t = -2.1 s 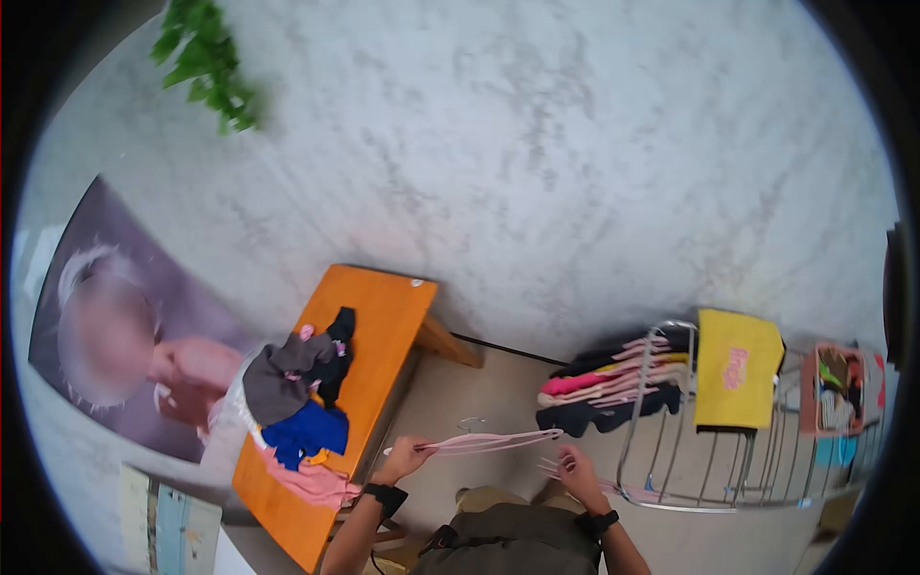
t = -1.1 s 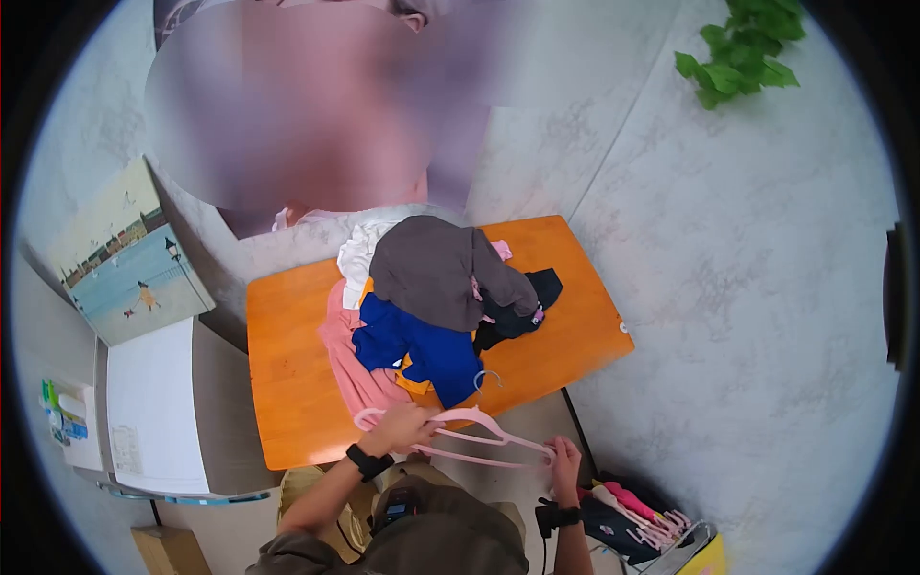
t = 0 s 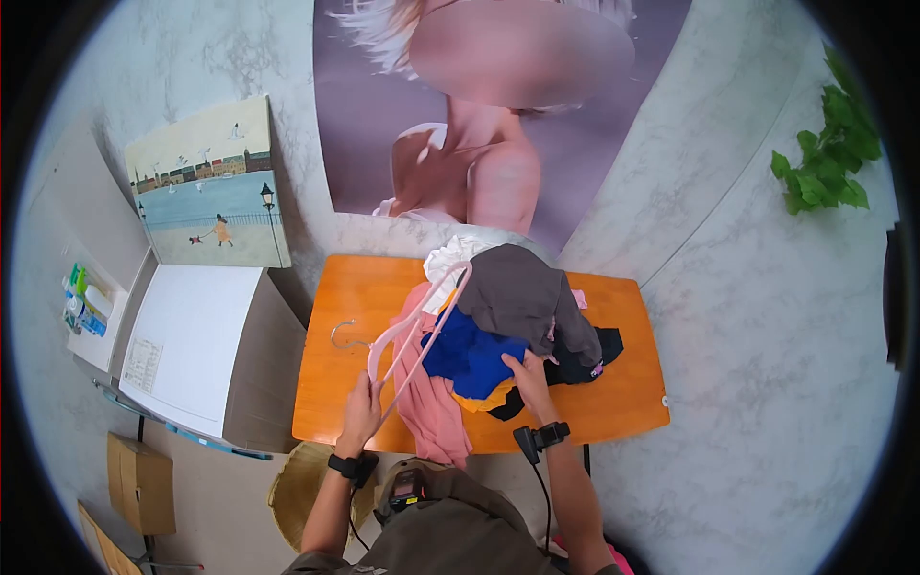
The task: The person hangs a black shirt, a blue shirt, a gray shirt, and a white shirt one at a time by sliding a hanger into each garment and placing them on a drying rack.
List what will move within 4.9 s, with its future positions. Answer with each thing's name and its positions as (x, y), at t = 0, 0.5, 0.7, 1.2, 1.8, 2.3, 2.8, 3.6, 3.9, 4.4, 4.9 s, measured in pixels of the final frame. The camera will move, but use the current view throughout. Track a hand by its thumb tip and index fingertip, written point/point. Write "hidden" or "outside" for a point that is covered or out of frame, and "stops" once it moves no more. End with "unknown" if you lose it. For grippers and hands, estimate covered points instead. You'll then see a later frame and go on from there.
pink plastic hanger: (401, 349) (465, 300) (515, 296) (502, 277) (450, 261) (495, 307) (544, 362) (542, 363) (551, 365) (520, 345) (465, 312)
blue shirt: (471, 355) (495, 349) (489, 360) (464, 356) (478, 369) (492, 406) (497, 420) (494, 426) (497, 425) (489, 417) (485, 404)
left hand: (386, 385)/(375, 384) (459, 366)/(447, 323) (493, 369)/(494, 320) (468, 320)/(480, 300) (437, 307)/(440, 286) (475, 370)/(472, 328) (509, 404)/(528, 368) (516, 409)/(527, 377) (516, 411)/(529, 383) (491, 384)/(501, 368) (457, 353)/(459, 340)
right hand: (504, 356)/(501, 352) (534, 340)/(524, 325) (513, 360)/(503, 346) (492, 406)/(502, 390) (566, 395)/(568, 388) (530, 391)/(543, 376) (520, 411)/(527, 384) (511, 417)/(510, 386) (515, 419)/(516, 380) (516, 414)/(519, 391) (567, 435)/(578, 420)

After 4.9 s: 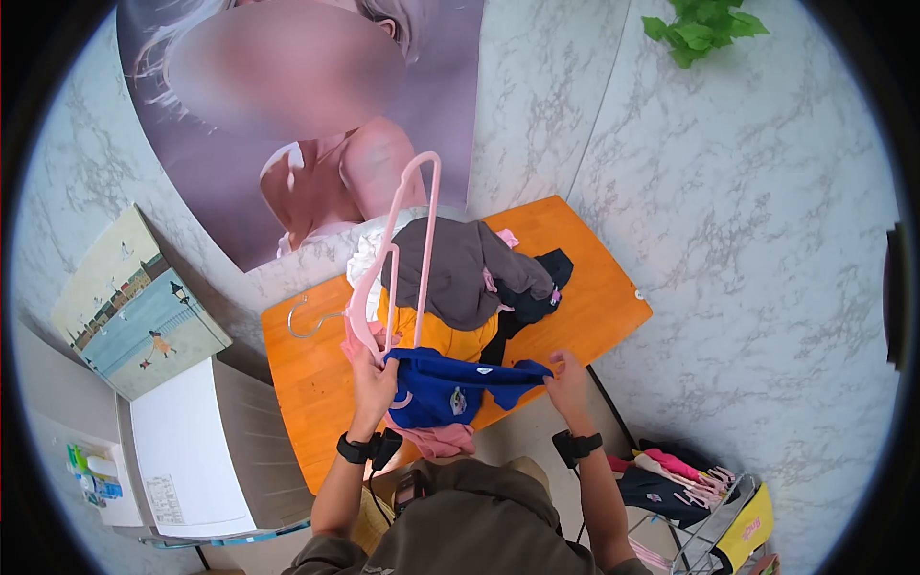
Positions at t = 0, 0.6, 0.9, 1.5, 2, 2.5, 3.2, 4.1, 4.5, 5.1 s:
pink plastic hanger: (382, 313) (364, 318) (377, 329) (317, 343) (387, 319) (455, 327) (451, 359) (652, 403) (717, 471) (717, 497)
blue shirt: (453, 387) (461, 382) (450, 382) (429, 390) (436, 391) (468, 383) (452, 394) (627, 427) (703, 493) (709, 533)
left hand: (395, 355)/(390, 342) (383, 357)/(380, 350) (385, 369)/(381, 366) (321, 366)/(339, 380) (396, 330)/(411, 359) (439, 327)/(446, 348) (420, 367)/(403, 372) (620, 396)/(609, 392) (698, 468)/(689, 466) (711, 497)/(704, 492)
right hand: (548, 379)/(551, 360) (573, 361)/(561, 351) (525, 362)/(512, 334) (479, 372)/(457, 348) (482, 378)/(448, 353) (563, 385)/(501, 362) (599, 340)/(586, 327) (730, 451)/(726, 439) (758, 507)/(767, 489) (734, 544)/(752, 531)

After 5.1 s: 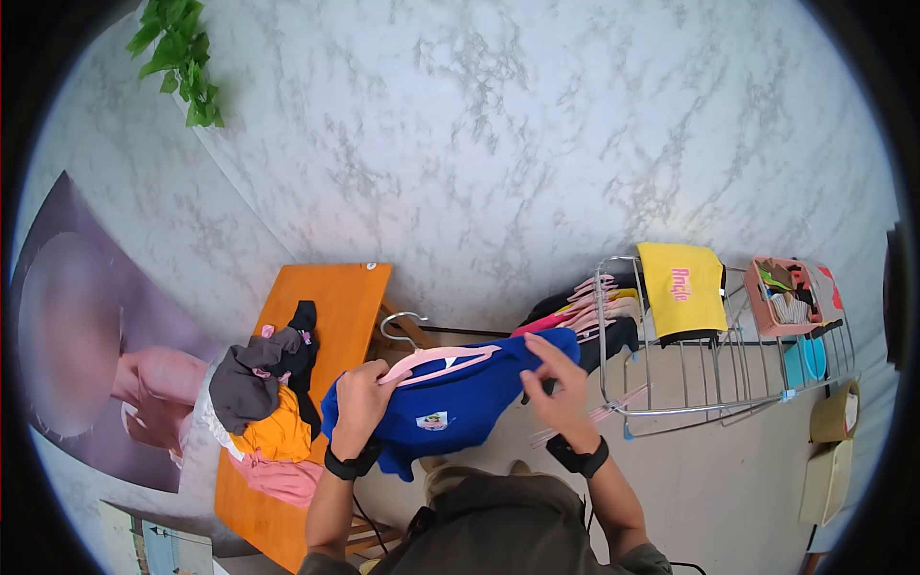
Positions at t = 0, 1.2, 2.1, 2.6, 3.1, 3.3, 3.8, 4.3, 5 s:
pink plastic hanger: (425, 364) (464, 396) (497, 385) (494, 387) (495, 386) (490, 386) (485, 395) (568, 360) (583, 339)
blue shirt: (443, 402) (490, 416) (475, 402) (475, 410) (468, 419) (474, 418) (471, 414) (538, 388) (560, 365)
left hand: (405, 374)/(386, 378) (400, 406)/(395, 397) (398, 407)/(382, 386) (373, 398)/(370, 392) (346, 395)/(344, 398) (360, 397)/(355, 396) (420, 413)/(416, 411) (524, 369)/(523, 367) (555, 366)/(560, 355)
right hand: (527, 374)/(529, 343) (550, 398)/(542, 389) (563, 386)/(562, 376) (558, 384)/(558, 373) (560, 385)/(558, 375) (556, 383)/(553, 373) (539, 397)/(541, 379) (565, 461)/(571, 450) (570, 449)/(579, 440)

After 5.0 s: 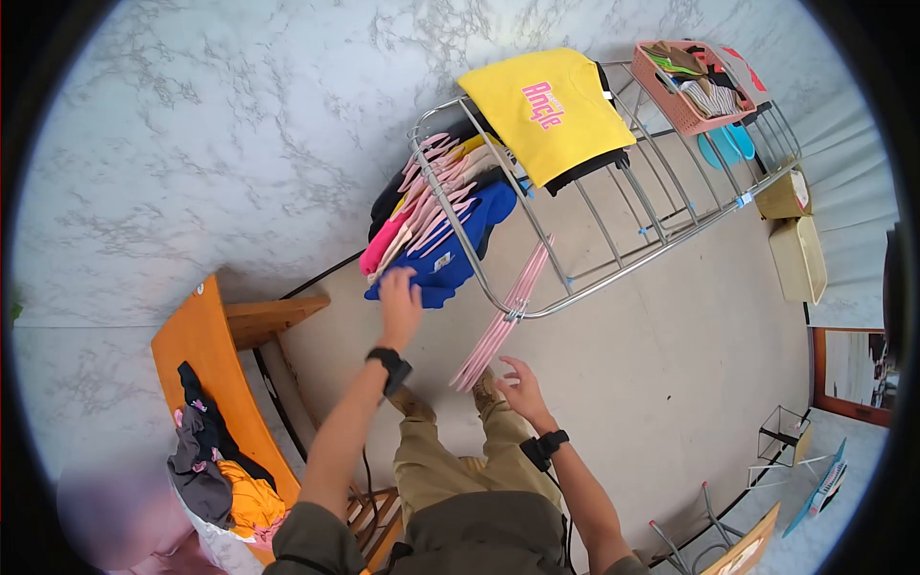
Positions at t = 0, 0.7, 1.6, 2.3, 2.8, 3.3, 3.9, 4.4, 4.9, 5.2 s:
pink plastic hanger: (502, 319) (499, 317) (457, 345) (356, 511) (312, 497) (298, 469) (225, 459) (193, 462) (217, 483) (224, 472)
gray shirt: (200, 470) (200, 470) (200, 470) (200, 470) (200, 470) (204, 478) (171, 518) (193, 505) (195, 512) (190, 515)
left hand: (420, 291)/(417, 275) (475, 378)/(476, 369) (431, 388)/(431, 383) (325, 556)/(325, 552) (267, 541)/(259, 537) (210, 516)/(203, 514) (156, 567)/(140, 557) (199, 538)/(169, 523) (206, 553)/(180, 544) (193, 563)/(173, 558)
right hand: (494, 380)/(500, 360) (485, 351)/(491, 347) (500, 354)/(508, 343) (347, 505)/(342, 499) (294, 508)/(298, 506) (277, 499)/(280, 496) (218, 500)/(216, 494) (209, 516)/(186, 499) (220, 521)/(220, 517) (228, 516)/(220, 508)

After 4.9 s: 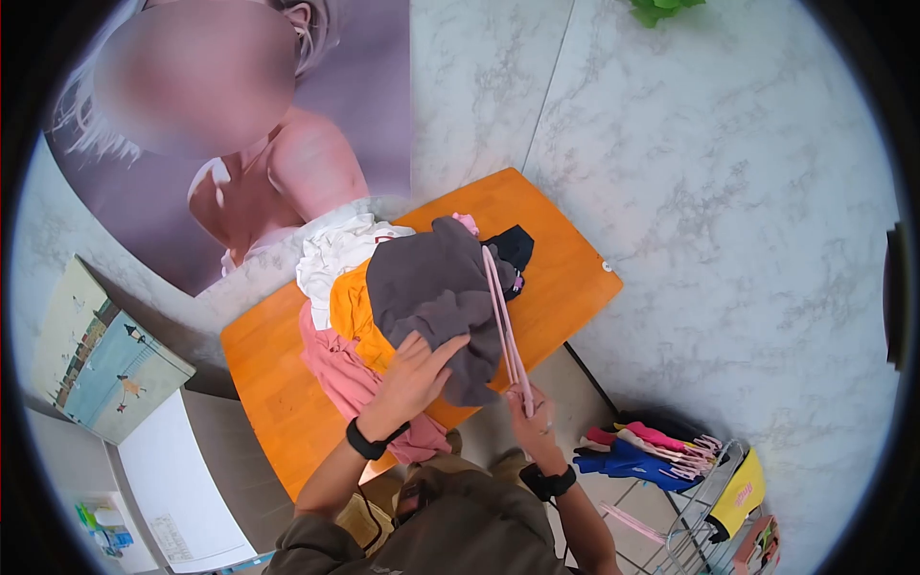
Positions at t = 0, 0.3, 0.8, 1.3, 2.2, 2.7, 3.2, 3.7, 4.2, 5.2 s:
pink plastic hanger: (515, 362) (536, 376) (556, 389) (581, 403) (661, 469) (755, 495) (733, 491) (726, 512) (708, 515) (677, 540)
gray shirt: (437, 303) (441, 300) (440, 143) (625, 262) (755, 358) (671, 438) (632, 481) (638, 512) (625, 498) (586, 473)
left hand: (444, 372)/(469, 335) (411, 339)/(435, 310) (467, 18)/outside unknown
right hand: (506, 396)/(509, 394) (503, 400)/(515, 388) (512, 412)/(534, 394) (496, 418)/(541, 397) (654, 453)/(666, 448) (745, 498)/(745, 493) (720, 505)/(717, 499) (714, 521)/(711, 516) (691, 529)/(689, 526) (669, 561)/(666, 557)

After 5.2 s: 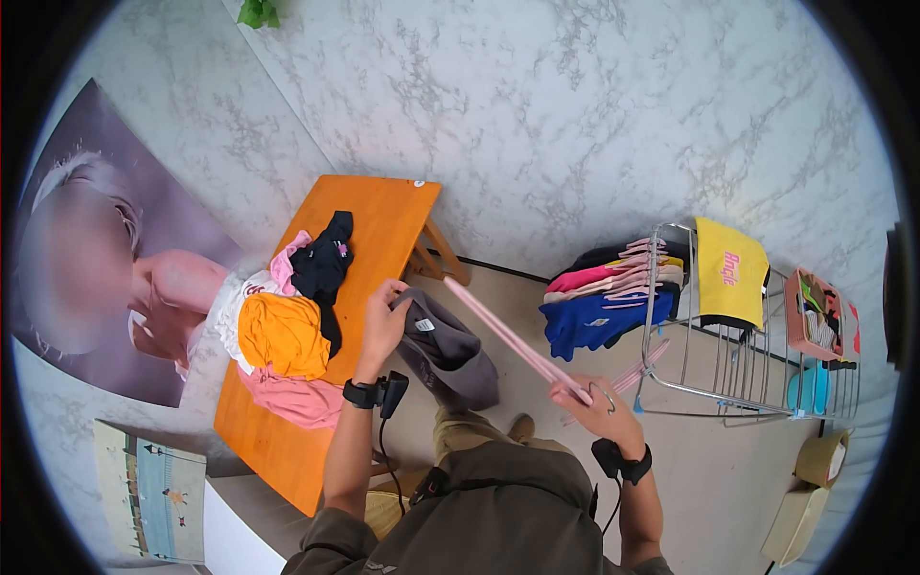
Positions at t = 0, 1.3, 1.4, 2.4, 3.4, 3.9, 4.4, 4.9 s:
pink plastic hanger: (546, 367) (513, 372) (513, 373) (467, 337) (518, 341) (514, 346) (549, 332) (546, 325)
gray shirt: (447, 352) (479, 361) (480, 360) (456, 377) (499, 372) (499, 369) (512, 361) (504, 355)
left hand: (411, 298)/(410, 291) (470, 353)/(473, 337) (468, 356)/(473, 343) (389, 350)/(391, 339) (450, 353)/(449, 341) (447, 351)/(444, 340) (398, 330)/(401, 326) (422, 336)/(392, 316)
right hand: (555, 398)/(555, 395) (521, 395)/(523, 389) (522, 397)/(526, 389) (531, 373)/(537, 362) (565, 357)/(585, 352) (571, 366)/(579, 347) (601, 351)/(611, 345) (599, 351)/(608, 346)

